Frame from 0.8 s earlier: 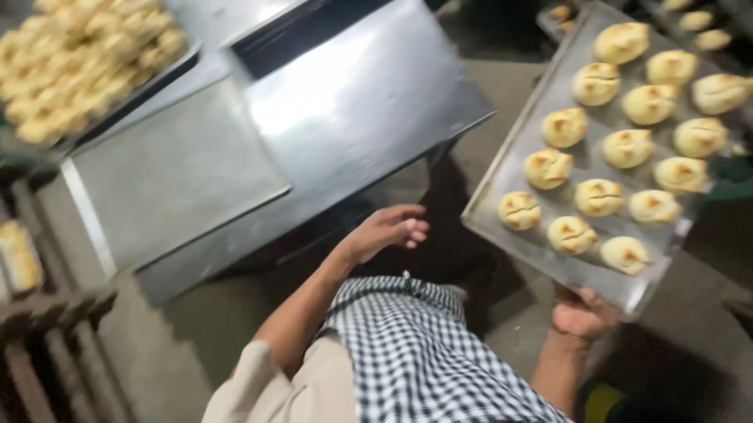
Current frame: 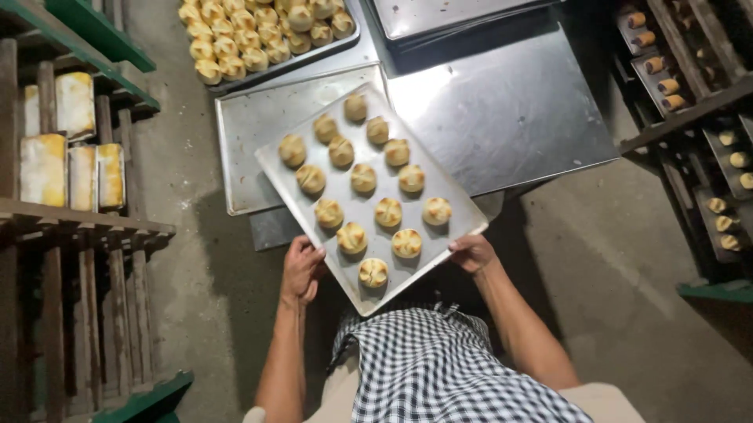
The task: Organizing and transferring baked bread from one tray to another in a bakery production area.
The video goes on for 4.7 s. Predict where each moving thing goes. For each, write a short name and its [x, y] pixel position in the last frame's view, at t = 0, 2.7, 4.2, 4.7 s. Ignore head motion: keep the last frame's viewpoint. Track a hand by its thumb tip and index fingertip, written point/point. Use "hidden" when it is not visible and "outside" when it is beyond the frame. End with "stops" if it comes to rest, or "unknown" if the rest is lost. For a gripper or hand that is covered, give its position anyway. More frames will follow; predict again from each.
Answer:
metal baking tray of evenly spaced golden buns: [369, 194] [288, 120] stops
metal baking tray of unevenly spaced golden buns: hidden outside [386, 170] [296, 148]
right hand: [456, 246]/[447, 236] outside [332, 266]/[352, 252] [234, 221]/[256, 214]

